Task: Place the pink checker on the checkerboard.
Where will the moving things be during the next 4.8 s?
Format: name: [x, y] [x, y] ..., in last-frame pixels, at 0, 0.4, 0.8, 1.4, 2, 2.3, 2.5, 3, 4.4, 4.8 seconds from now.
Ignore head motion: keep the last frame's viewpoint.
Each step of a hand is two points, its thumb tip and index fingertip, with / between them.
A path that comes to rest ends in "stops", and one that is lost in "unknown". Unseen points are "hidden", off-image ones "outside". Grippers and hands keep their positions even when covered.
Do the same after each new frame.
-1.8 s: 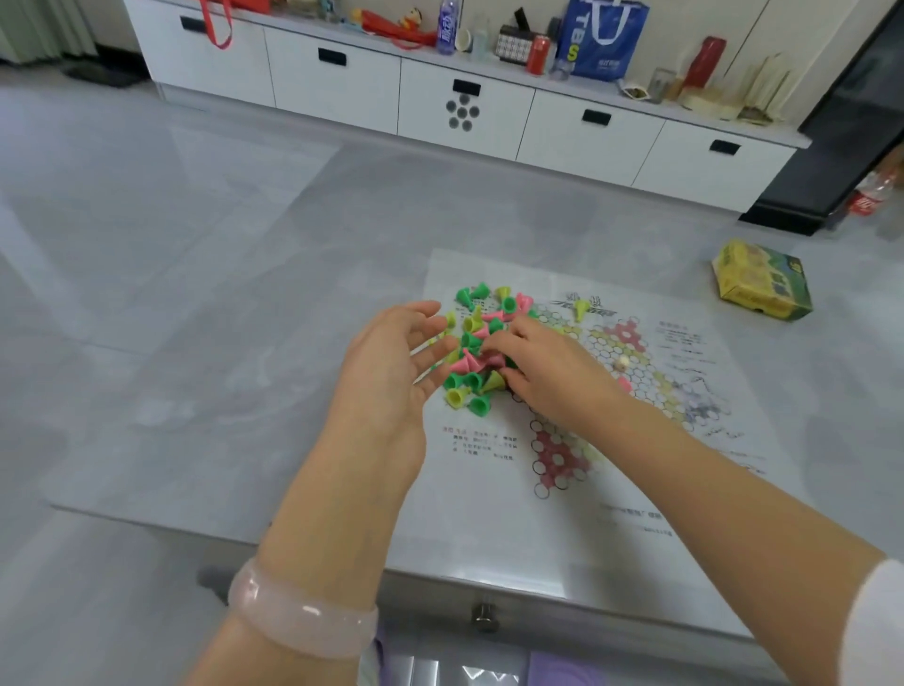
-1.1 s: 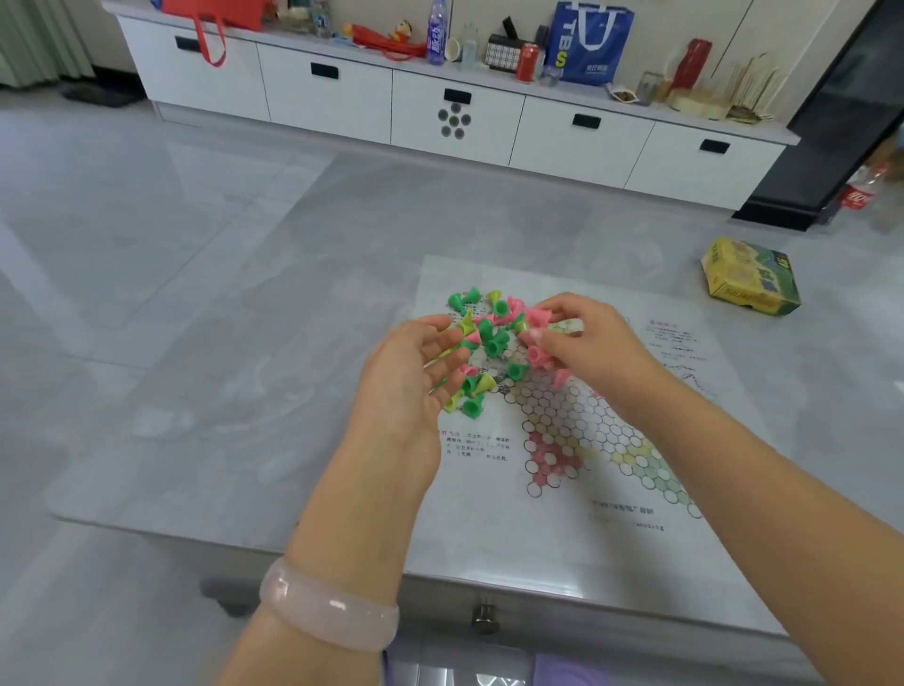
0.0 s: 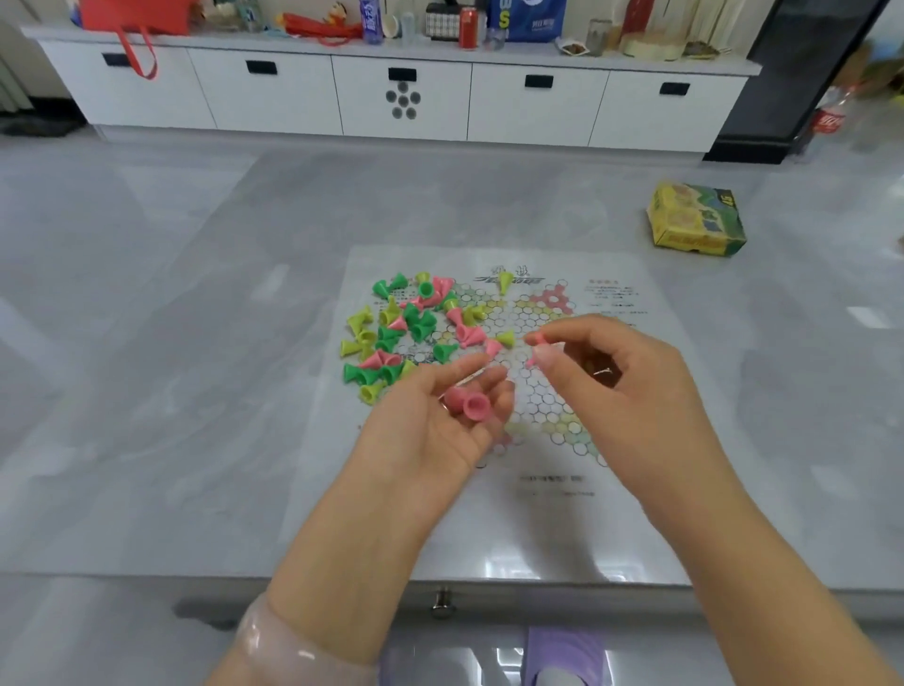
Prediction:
pink cone checker: [538, 347] [486, 443] [459, 471] stops
pink cone checker: [477, 407] [367, 397] [329, 363] [390, 381] [455, 400] [455, 396] [479, 375] [484, 374] [482, 458] [482, 458]
pink cone checker: [456, 399] hidden hidden hidden hidden hidden [437, 412] [431, 402] [414, 372] [453, 407]
left hand: [468, 370]/[491, 355] [373, 386]/[384, 348] [335, 356]/[343, 340] [428, 374]/[454, 370] [472, 399]/[483, 340] [477, 395]/[487, 358] [478, 398]/[490, 354] [477, 384]/[482, 370] [427, 378]/[435, 353] [477, 406]/[452, 384]
right hand: [531, 353]/[524, 349] [484, 444]/[471, 440] [455, 472]/[448, 469] [487, 385]/[470, 367] [464, 412]/[451, 405] [461, 402]/[465, 401] [486, 376]/[488, 376] [475, 384]/[473, 374] [495, 415]/[472, 387] [475, 426]/[448, 411]

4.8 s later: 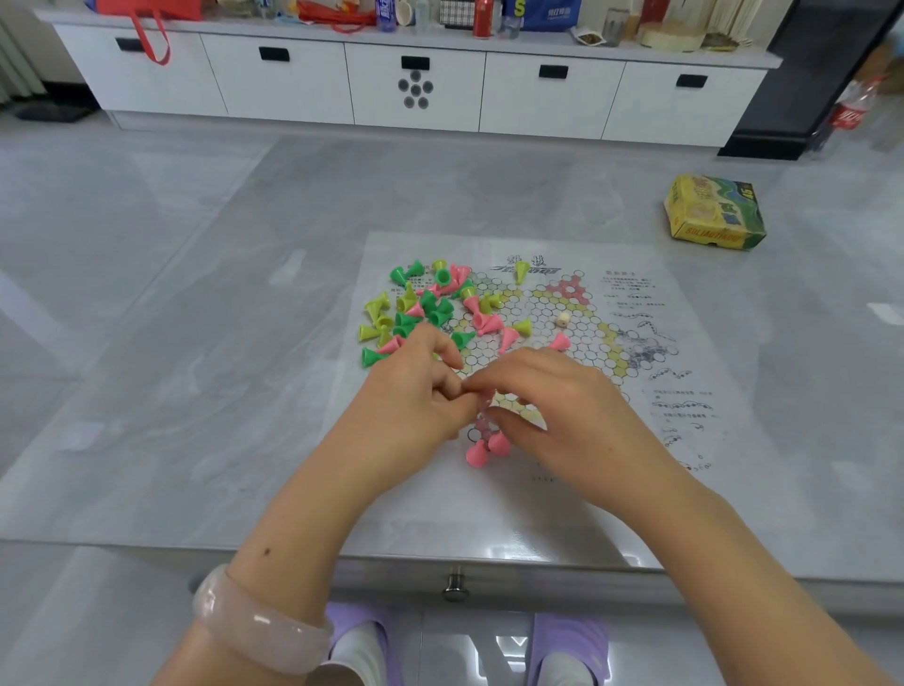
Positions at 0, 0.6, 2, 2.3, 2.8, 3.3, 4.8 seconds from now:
pink cone checker: [473, 392] [513, 373] [523, 373] [495, 393] [479, 424] [477, 428] [476, 431]
pink cone checker: hidden hidden [354, 344] [386, 329] [398, 337] [400, 337] [490, 375]
pink cone checker: hidden hidden hidden hidden [384, 343] [384, 344] [461, 371]
left hand: [497, 391]/[473, 368] [375, 351]/[412, 325] [363, 335]/[381, 334] [383, 327]/[399, 310] [397, 327]/[409, 305] [397, 330]/[415, 308] [463, 367]/[466, 360]
right hand: [494, 410]/[467, 396] [516, 384]/[500, 376] [523, 378]/[514, 370] [498, 391]/[495, 386] [475, 406]/[473, 423] [474, 410]/[471, 428] [495, 359]/[492, 366]

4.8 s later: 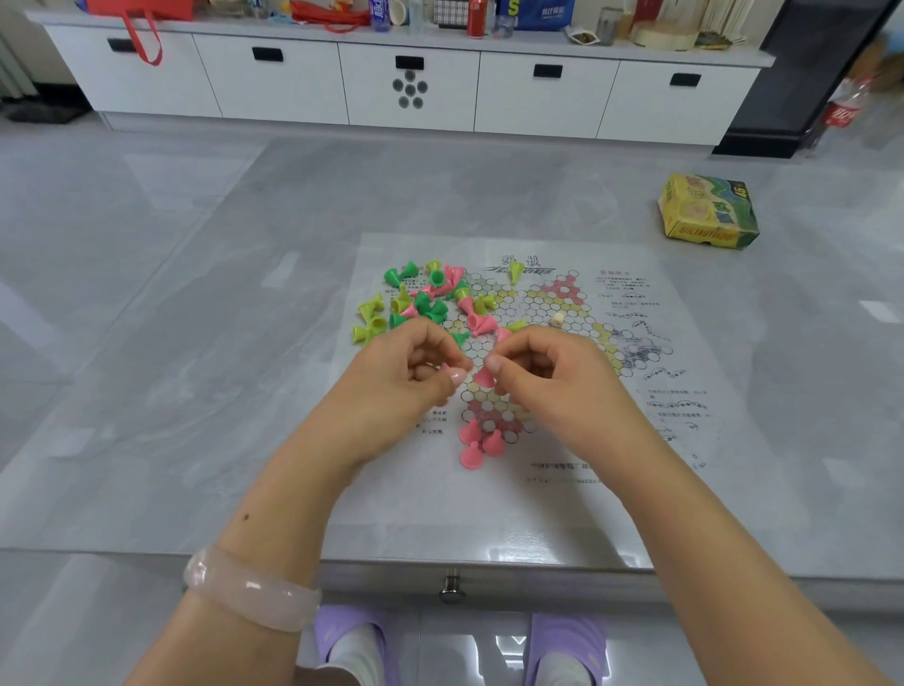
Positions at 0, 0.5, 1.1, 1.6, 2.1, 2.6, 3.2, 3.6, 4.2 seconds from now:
pink cone checker: [484, 376] [514, 430] stops
pink cone checker: [455, 373] [443, 371] [430, 369] [472, 377] [546, 333] [600, 308] [603, 307] [578, 324] [491, 398]
pink cone checker: hidden hidden hidden hidden hidden hidden hidden [384, 323] [373, 358]
left hand: [457, 369]/[460, 362] [433, 348]/[429, 358] [423, 347]/[439, 352] [463, 361]/[478, 362] [461, 340]/[474, 338] [504, 311]/[488, 306] [488, 275]/[488, 271] [413, 309]/[398, 305] [398, 310]/[396, 316]
right hand: [489, 360]/[486, 367] [522, 419]/[509, 420] [514, 427]/[503, 418] [481, 390]/[459, 369] [548, 336]/[539, 334] [606, 303]/[599, 302] [610, 303]/[600, 300] [577, 327]/[570, 327] [489, 383]/[481, 385]

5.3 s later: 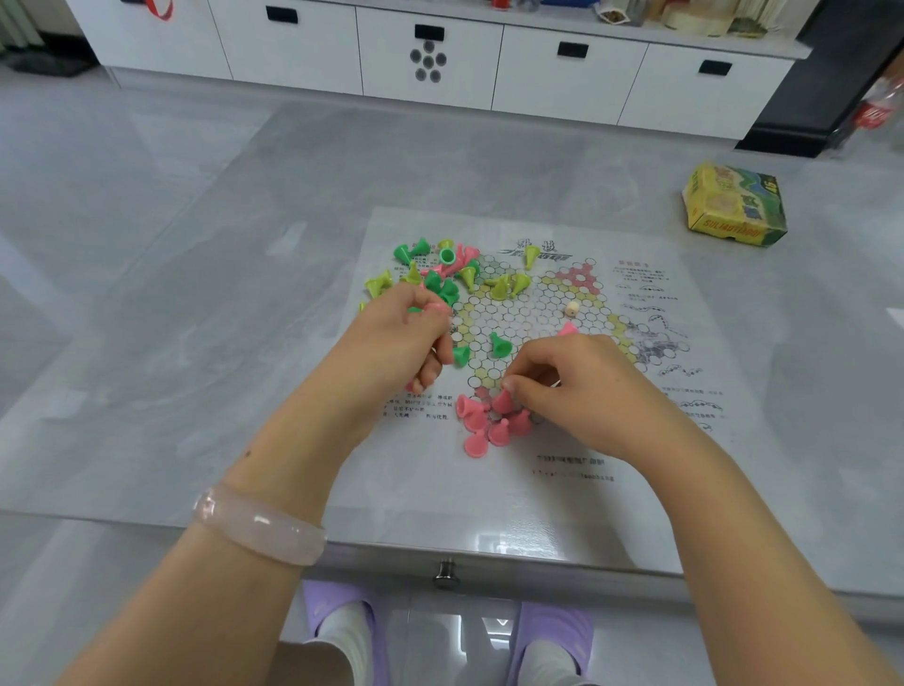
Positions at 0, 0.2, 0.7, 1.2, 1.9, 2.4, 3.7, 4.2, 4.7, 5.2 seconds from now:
pink cone checker: [465, 407] [465, 407] [472, 388] [471, 385] [431, 303] [441, 313] [479, 389] [473, 399] stops
pink cone checker: hidden hidden hidden hidden [377, 377] [380, 380] [388, 380] [390, 386] [389, 387] [418, 392]
left hand: [438, 317]/[456, 309] [436, 329]/[470, 335] [464, 399]/[469, 369] [474, 379]/[473, 363] [433, 303]/[426, 316] [444, 314]/[436, 320] [408, 323]/[436, 316] [405, 331]/[433, 320] [405, 331]/[436, 321] [470, 299]/[463, 333]
right hand: [505, 377]/[498, 393] [503, 385]/[495, 397] [496, 384]/[488, 394] [496, 384]/[488, 397] [500, 390]/[491, 398] [498, 393]/[490, 400] [492, 370]/[482, 383] [479, 382]/[474, 398] [479, 381]/[473, 394] [470, 329]/[463, 317]

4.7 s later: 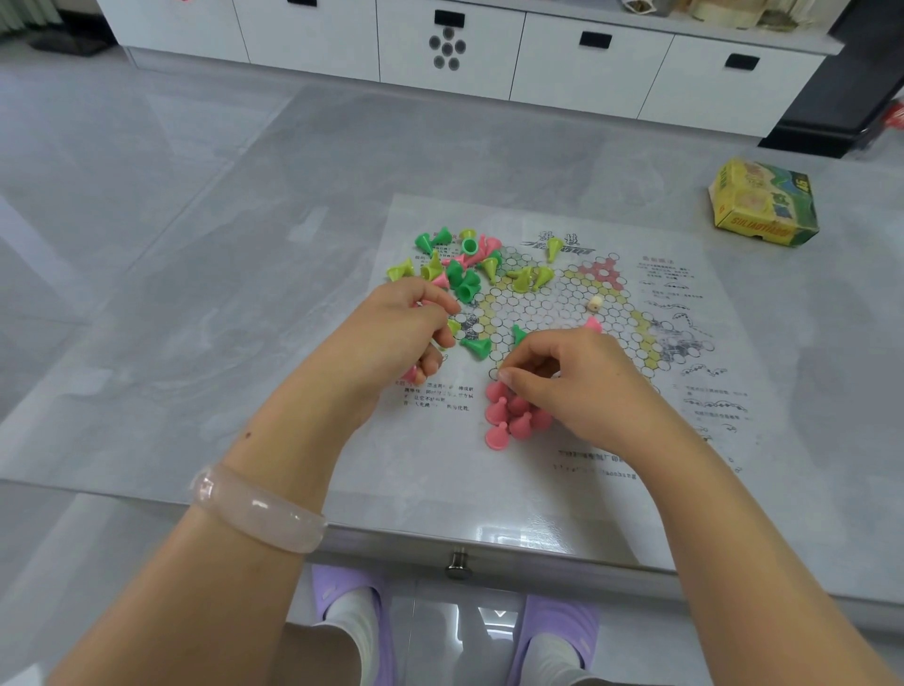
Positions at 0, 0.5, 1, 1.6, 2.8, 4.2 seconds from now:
pink cone checker: hidden [488, 323] [499, 327] [566, 394] [564, 407] [562, 410]
pink cone checker: [412, 376] [444, 382] [454, 390] [400, 329] [464, 329] [544, 389]
left hand: [431, 320]/[461, 311] [499, 289]/[492, 324] [505, 294]/[503, 340] [391, 302]/[420, 288] [486, 330]/[496, 315] [429, 350]/[455, 339]
right hand: [504, 373]/[497, 387] [500, 320]/[496, 307] [506, 326]/[498, 323] [571, 372]/[569, 390] [566, 375]/[563, 389] [553, 373]/[546, 381]

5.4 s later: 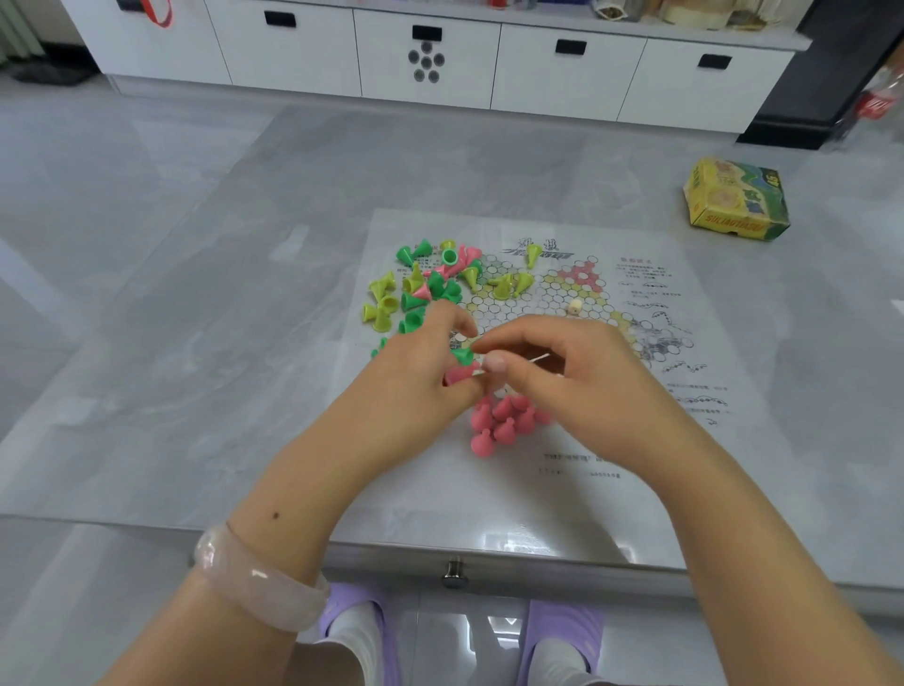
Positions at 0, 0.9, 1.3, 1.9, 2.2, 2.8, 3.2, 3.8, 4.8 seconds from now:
pink cone checker: [459, 373] [615, 284] [641, 282] [629, 287] [620, 292] [611, 296] [609, 298] [617, 297] [491, 328]
handful of pink cone checkers: [463, 259] [463, 259] [463, 255] [468, 263] [476, 261] [472, 260] [480, 260] [481, 229] [377, 294]
left hand: [498, 368]/[481, 334] [458, 252]/[465, 255] [451, 258]/[454, 243] [462, 254]/[463, 253] [465, 257]/[467, 252] [474, 255]/[472, 244] [488, 255]/[475, 250] [487, 221]/[485, 221] [364, 251]/[380, 278]
right hand: [488, 358]/[474, 367] [630, 265]/[612, 278] [663, 261]/[643, 274] [646, 266]/[628, 282] [635, 270]/[616, 287] [628, 272]/[613, 288] [626, 272]/[608, 287] [631, 270]/[615, 286] [506, 304]/[489, 325]

